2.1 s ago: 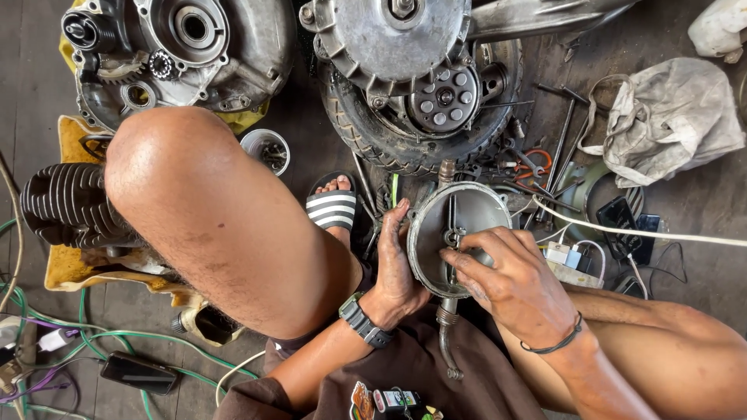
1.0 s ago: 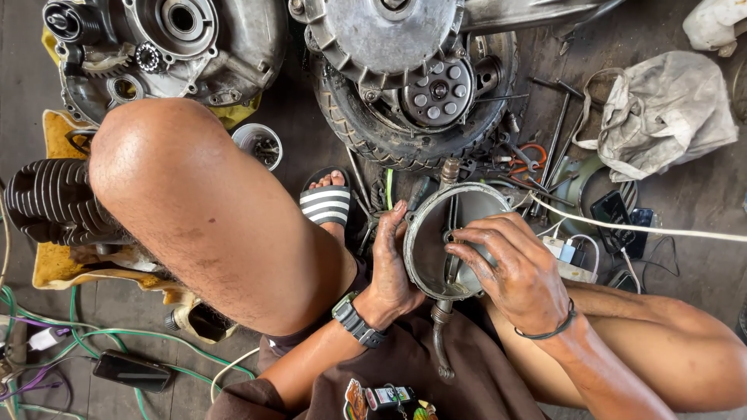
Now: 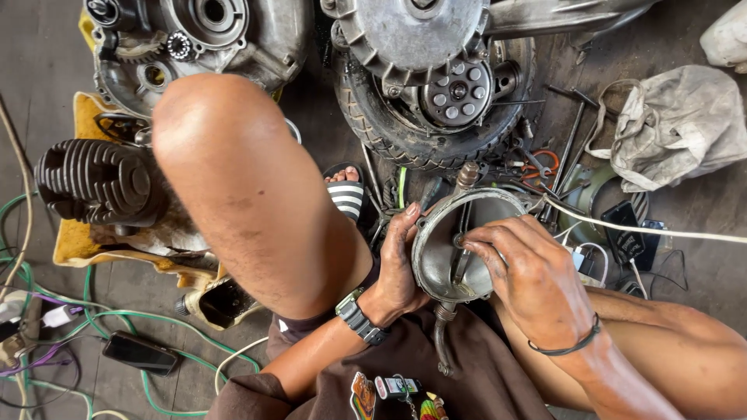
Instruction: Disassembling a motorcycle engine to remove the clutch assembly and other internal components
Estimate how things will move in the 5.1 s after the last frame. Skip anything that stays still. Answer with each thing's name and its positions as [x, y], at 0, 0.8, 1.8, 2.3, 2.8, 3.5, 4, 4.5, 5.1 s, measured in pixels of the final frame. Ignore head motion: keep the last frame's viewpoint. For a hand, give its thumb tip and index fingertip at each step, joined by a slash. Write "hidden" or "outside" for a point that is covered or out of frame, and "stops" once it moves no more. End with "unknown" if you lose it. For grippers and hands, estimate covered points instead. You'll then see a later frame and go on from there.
round metal clutch cover with lever: [469, 245] [379, 237] [180, 219] [179, 236] [184, 223] [170, 222] [188, 221] [188, 239] [205, 234]
left hand: [409, 210]/[460, 204] [282, 242]/[314, 206] [145, 231]/[151, 237] [148, 228]/[146, 233] [150, 228]/[154, 238] [130, 232]/[131, 237] [156, 236]/[157, 239] [155, 244]/[148, 248] [183, 231]/[180, 229]
right hand: [475, 253]/[469, 244] [416, 246]/[407, 205] [450, 258]/[453, 192] [458, 264]/[457, 202] [446, 273]/[440, 221] [435, 283]/[427, 233] [436, 286]/[431, 233] [425, 287]/[417, 235] [455, 240]/[467, 190]

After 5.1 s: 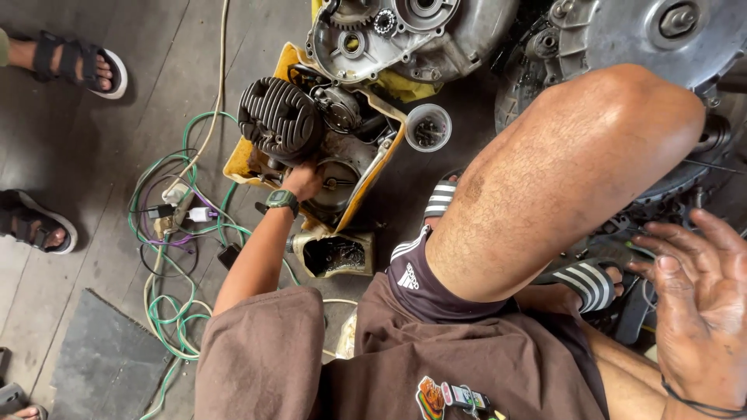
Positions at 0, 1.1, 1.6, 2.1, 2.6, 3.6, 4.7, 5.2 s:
round metal clutch cover with lever: [333, 184] [370, 162] hidden hidden hidden hidden hidden hidden
round clutch assembly: [673, 107] [673, 107] [683, 100] [698, 106] [693, 100] [693, 101] outside [740, 75]
left hand: [318, 176]/[314, 174] [351, 124]/[362, 110] [631, 168]/[644, 155] [638, 121]/[641, 109] [635, 125]/[634, 102] [630, 131]/[635, 110] [661, 118]/[660, 106] [654, 113]/[649, 105]
right hand: [660, 265]/[699, 215] [636, 146]/[726, 125] [641, 131]/[702, 98] [647, 127]/[672, 112] [651, 122]/[680, 112] [642, 123]/[674, 108] [683, 100]/[685, 99] [670, 100]/[671, 99]

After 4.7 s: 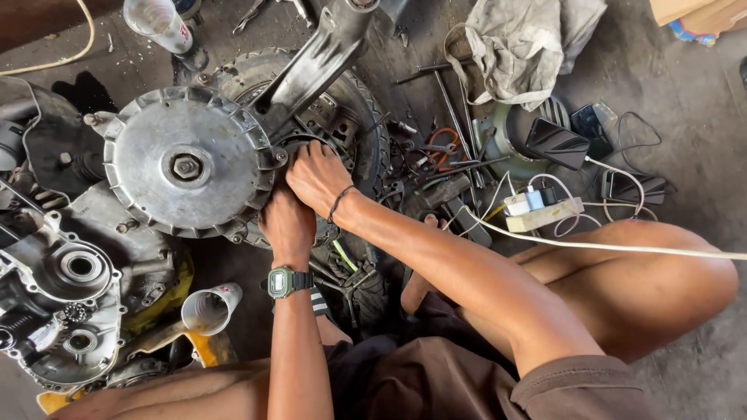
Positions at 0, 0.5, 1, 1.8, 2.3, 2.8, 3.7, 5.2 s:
round clutch assembly: [306, 149] [291, 150] [319, 172] [318, 167] [316, 168] [321, 165] [322, 162] [325, 154]
left hand: [307, 192]/[300, 186] [304, 190]/[298, 187] [296, 214]/[304, 187] [296, 193]/[307, 172] [315, 181]/[306, 154] [315, 178]/[310, 153] [316, 176]/[313, 154] [328, 164]/[315, 156]
right hand: [306, 167]/[308, 163] [304, 172]/[304, 169] [395, 144]/[388, 141] [377, 248]/[379, 246] [397, 252]/[396, 249] [390, 248]/[395, 244] [403, 225]/[406, 226] [449, 138]/[449, 133]

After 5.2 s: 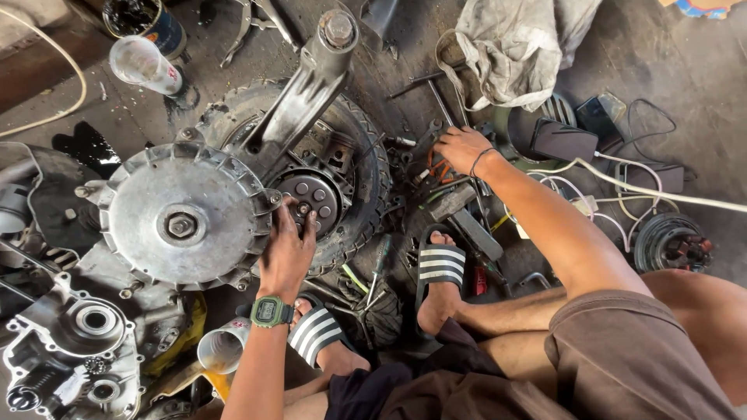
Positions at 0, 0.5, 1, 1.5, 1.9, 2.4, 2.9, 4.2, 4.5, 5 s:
orange-handled scissors: [440, 162] [437, 167] [450, 169] [454, 179] [369, 193] [366, 188] [365, 194] [352, 257] stops
left hand: [311, 215]/[298, 208] [311, 214]/[298, 204] [311, 218]/[299, 206] [305, 227]/[296, 212] [300, 228]/[290, 216] [298, 229]/[293, 218] [297, 232]/[287, 214] [301, 231]/[296, 212] [306, 226]/[305, 216] [312, 225]/[305, 209]
right hand: [440, 156]/[440, 150] [441, 164]/[431, 149] [464, 173]/[464, 164] [455, 222]/[467, 174] [381, 216]/[369, 173] [380, 213]/[369, 167] [369, 218]/[373, 174] [338, 292]/[371, 260] [336, 291]/[368, 262] [353, 271]/[373, 256]

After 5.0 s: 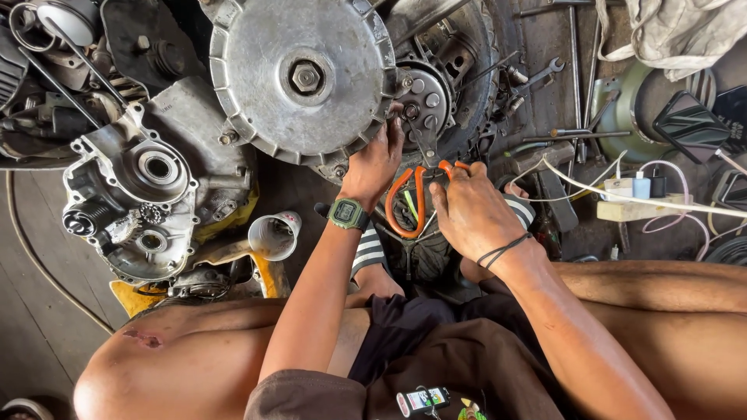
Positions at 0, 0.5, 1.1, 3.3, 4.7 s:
round clutch assembly: [413, 108] [409, 107] [411, 107] [401, 109] [396, 107]
orange-handled scissors: [432, 170] [437, 166] [438, 163] [463, 161] [461, 164]
left hand: [400, 128]/[396, 109] [407, 133]/[390, 112] [396, 127]/[395, 104] [394, 133]/[387, 106] [349, 126]/[377, 107]
right hand: [435, 191]/[454, 183] [456, 176]/[464, 168] [398, 190]/[448, 161] [445, 169]/[471, 151] [450, 163]/[464, 157]

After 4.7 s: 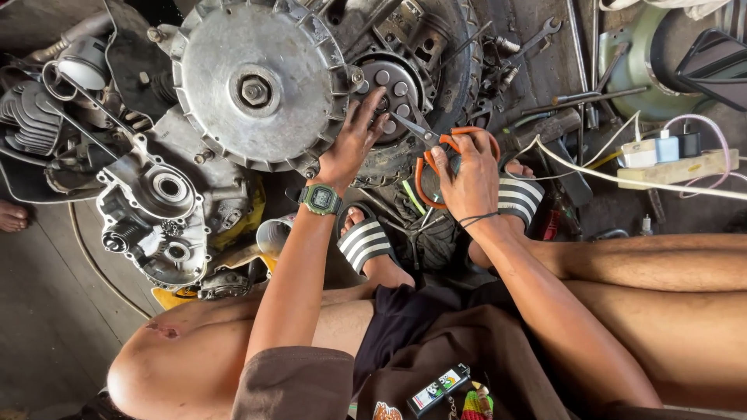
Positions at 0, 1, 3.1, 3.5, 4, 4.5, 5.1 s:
round clutch assembly: [384, 98] [381, 95] [278, 248] [278, 248] [278, 248] [278, 248] [314, 161]
orange-handled scissors: [440, 147] [464, 121] [512, 118] stops
left hand: [342, 124]/[367, 102] [374, 104]/[377, 86] [258, 372]/[253, 375] [258, 360]/[259, 362] [263, 361]/[263, 362] [214, 377]/[212, 371] [251, 230]/[202, 211]
right hand: [434, 147]/[450, 139] [464, 119]/[472, 117] unknown

